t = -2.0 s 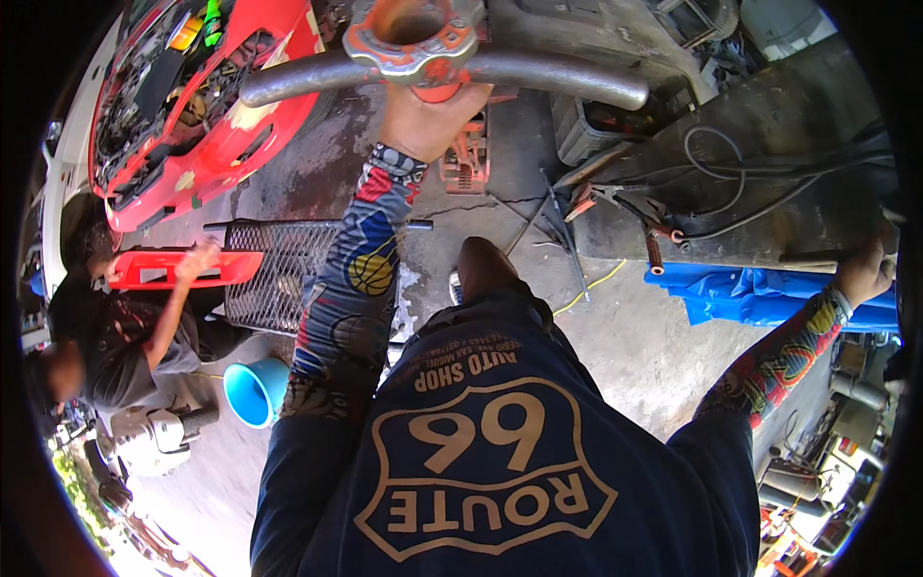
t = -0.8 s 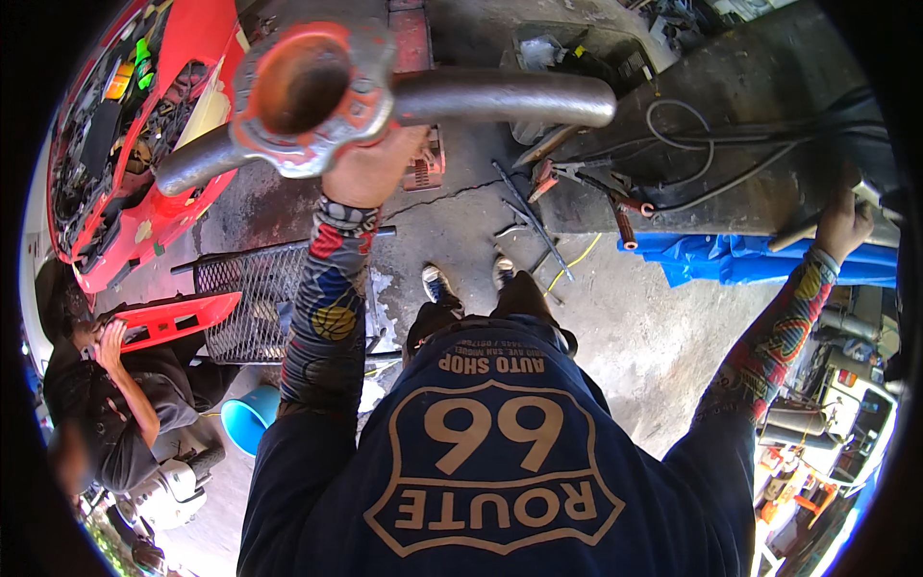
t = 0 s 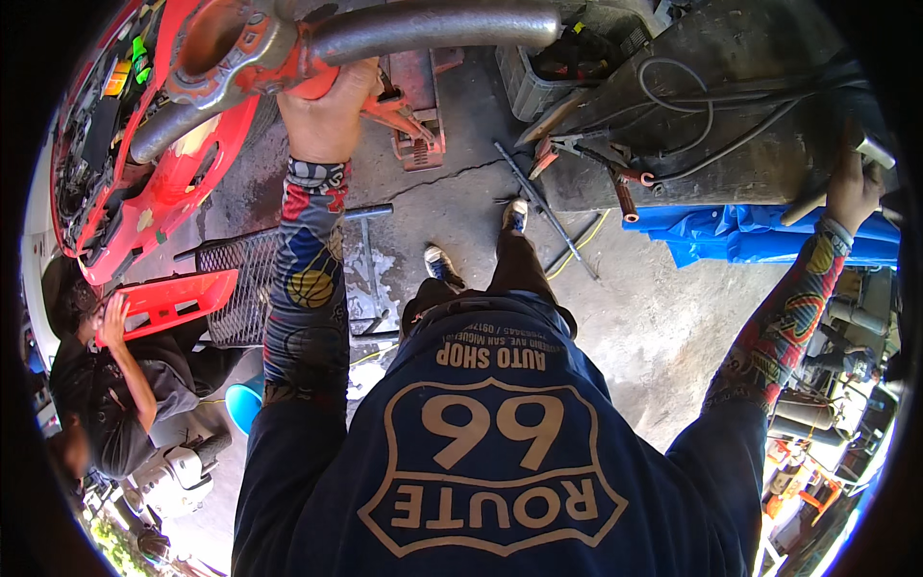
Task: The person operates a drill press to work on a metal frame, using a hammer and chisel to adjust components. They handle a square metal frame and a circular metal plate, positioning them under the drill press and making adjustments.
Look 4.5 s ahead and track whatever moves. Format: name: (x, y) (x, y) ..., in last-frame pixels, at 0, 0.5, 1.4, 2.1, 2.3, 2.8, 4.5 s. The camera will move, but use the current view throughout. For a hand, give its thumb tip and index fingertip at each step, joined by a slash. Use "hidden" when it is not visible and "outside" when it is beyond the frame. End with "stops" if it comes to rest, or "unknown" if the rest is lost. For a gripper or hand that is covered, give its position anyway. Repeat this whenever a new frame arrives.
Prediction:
steel-headed hammer: (851, 173) (842, 156) (744, 217) (558, 283) (569, 273) (545, 276) (608, 437)
steel locking pliers: (516, 198) (516, 198) (516, 198) (516, 198) (516, 198) (511, 217) (604, 403)
left hand: (378, 52)/(372, 49) (370, 44)/(374, 54) (340, 168)/(326, 155) (494, 214)/(491, 212) (504, 201)/(503, 194) (502, 228)/(487, 230) (593, 443)/(603, 415)
right hand: (854, 135)/(851, 132) (839, 119)/(841, 114) (735, 204)/(734, 193) (557, 272)/(558, 278) (569, 261)/(569, 267) (541, 264)/(539, 262) (586, 438)/(585, 435)

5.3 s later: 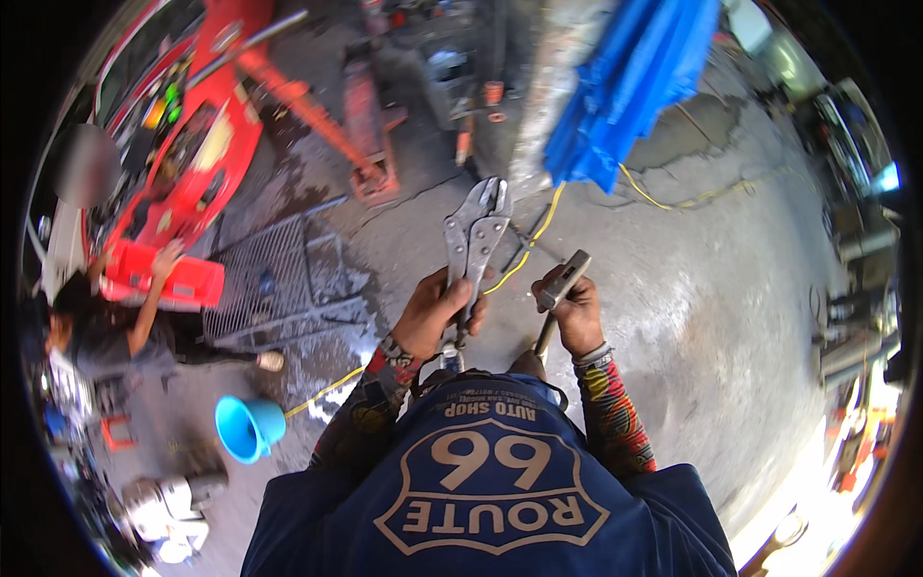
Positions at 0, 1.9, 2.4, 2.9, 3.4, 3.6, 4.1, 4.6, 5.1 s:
steel-headed hammer: (558, 297) hidden (744, 151) (685, 77) (623, 23) (599, 7) outside outside outside
steel locking pliers: (473, 245) (720, 114) (686, 74) (614, 4) outside outside outside outside outside
left hand: (465, 281)/(488, 280) (721, 122)/(717, 127) (683, 71)/(686, 75) (611, 4)/(614, 8) outside outside outside outside outside
right hand: (540, 294)/(543, 291) (727, 264)/(724, 267) (736, 127)/(742, 132) (678, 82)/(683, 86) (627, 30)/(631, 32) (595, 3)/(599, 3) outside outside outside

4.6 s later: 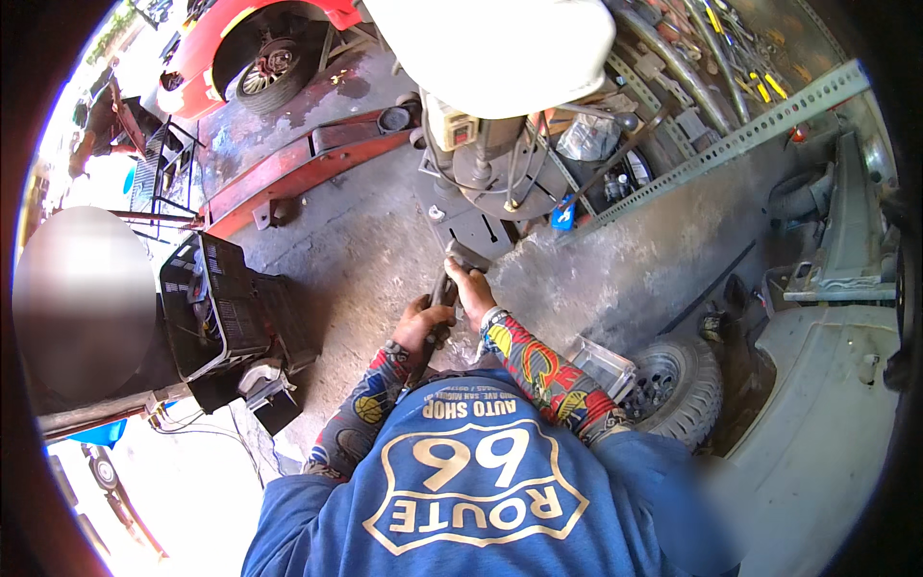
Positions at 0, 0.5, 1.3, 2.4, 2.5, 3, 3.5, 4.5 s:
steel-headed hammer: (456, 280) (405, 318) (429, 301) hidden hidden hidden (435, 315) (435, 315)
round slotted drill press table: (508, 176) (508, 176) (520, 161) (478, 203) stops
dark power cord with yellow plug: (511, 205) (511, 205) (511, 205) (511, 205) (511, 205) (496, 210) (559, 235) (399, 308)
left hand: (449, 310)/(450, 305) (429, 323)/(434, 327) (452, 318)/(437, 311) (434, 234)/(445, 228) (433, 233)/(445, 228) (433, 234)/(443, 226) (435, 233)/(445, 227) (391, 306)/(400, 289)
right hand: (450, 256)/(449, 274) (538, 306)/(532, 312) (568, 191)/(558, 189) (538, 242)/(537, 242) (542, 228)/(547, 220) (537, 140)/(535, 135) (669, 269)/(670, 245) (429, 309)/(429, 298)

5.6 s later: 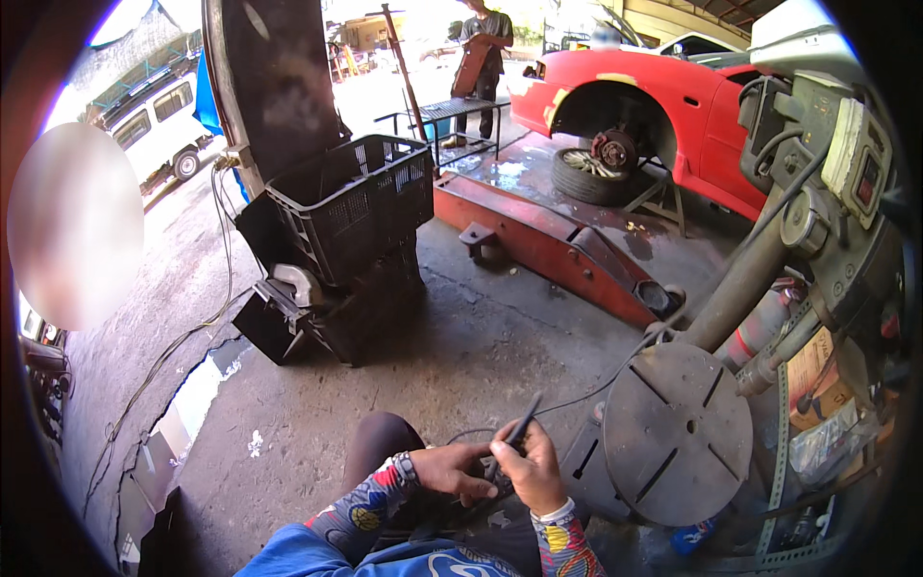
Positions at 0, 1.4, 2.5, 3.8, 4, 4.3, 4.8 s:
dark power cord with yellow plug: (505, 447) (390, 356) (241, 556) (88, 331) (98, 324) (137, 271) (206, 200)
left hand: (493, 491)/(498, 476) (424, 355)/(443, 368) (204, 546)/(217, 561) (80, 317)/(86, 316) (74, 290)/(82, 287) (92, 207)/(106, 203) (160, 157)/(170, 165)
right hand: (497, 444)/(504, 438) (537, 387)/(531, 397) (386, 380)/(387, 428) (117, 191)/(118, 206) (149, 209)/(151, 226) (207, 237)/(214, 248) (161, 182)/(166, 187)

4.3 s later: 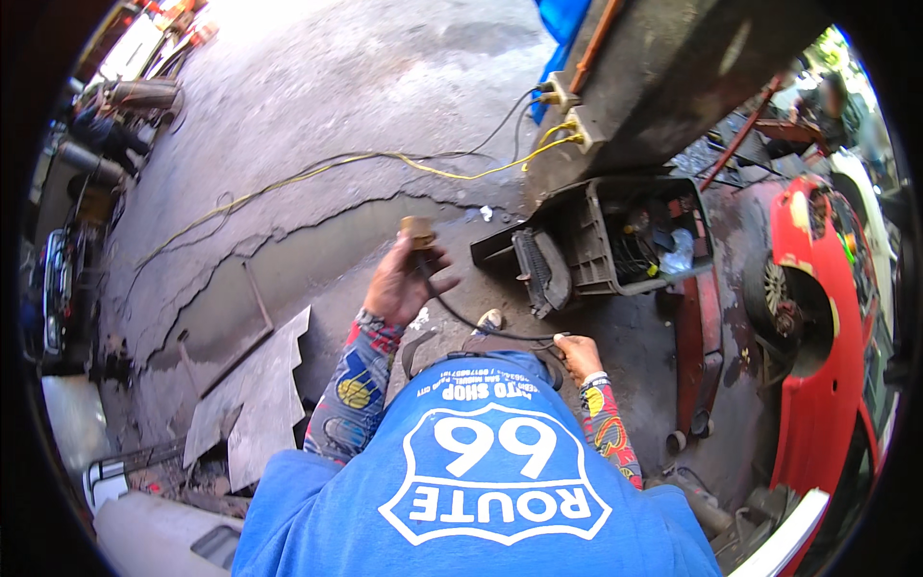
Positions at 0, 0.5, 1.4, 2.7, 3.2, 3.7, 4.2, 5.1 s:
dark power cord with yellow plug: (418, 232) (546, 199) hidden hidden hidden hidden (545, 215) hidden
left hand: (402, 234)/(433, 235) (545, 207)/(540, 192) (364, 188)/(357, 197) (349, 228)/(347, 236) (356, 264)/(351, 275) (360, 256)/(356, 266) (418, 178)/(415, 189) (540, 123)/(540, 125)
right hand: (556, 334)/(555, 342) (523, 218)/(521, 209) (568, 283)/(551, 302) (497, 184)/(494, 205) (497, 184)/(494, 205) (517, 197)/(511, 216) (550, 223)/(541, 242) (511, 293)/(492, 305)

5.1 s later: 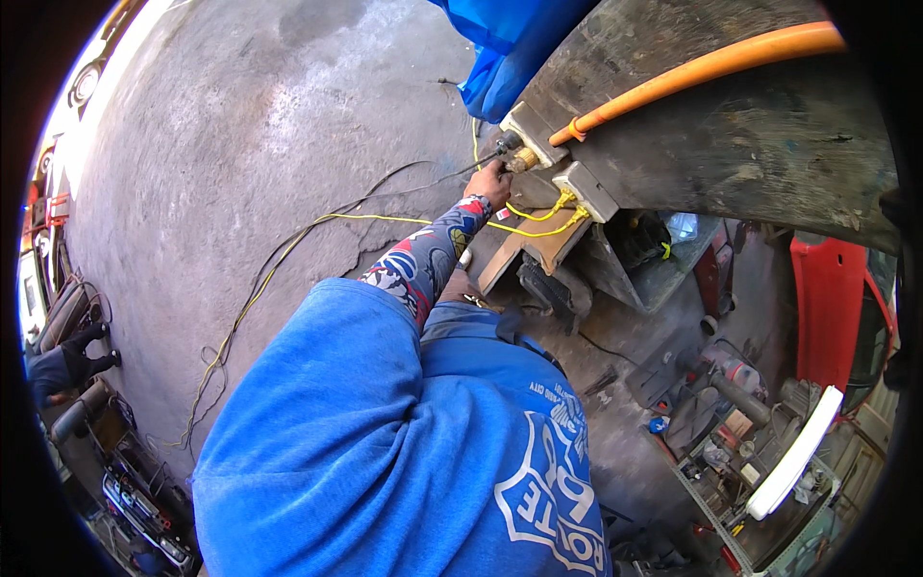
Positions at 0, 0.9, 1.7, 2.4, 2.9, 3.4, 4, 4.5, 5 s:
dark power cord with yellow plug: hidden (567, 370) (558, 253) (520, 171) (519, 161) stops
yellow cord with round tan plug: (524, 160) (475, 201) (420, 183) (420, 183) (420, 183) (420, 183) hidden hidden hidden
left hand: (509, 176)/(505, 168) (460, 222)/(451, 223) (559, 266)/(553, 270) (521, 173)/(506, 184) (516, 167)/(503, 168) (525, 161)/(508, 163) (444, 291)/(442, 277) (538, 359)/(528, 351) (574, 390)/(574, 380)
right hand: (564, 389)/(550, 397) (571, 380)/(556, 391) (553, 274)/(552, 287) (568, 345)/(572, 347) (554, 417)/(548, 416) (576, 391)/(572, 383) (521, 428)/(521, 421) (481, 496)/(479, 495) (435, 481)/(436, 477)

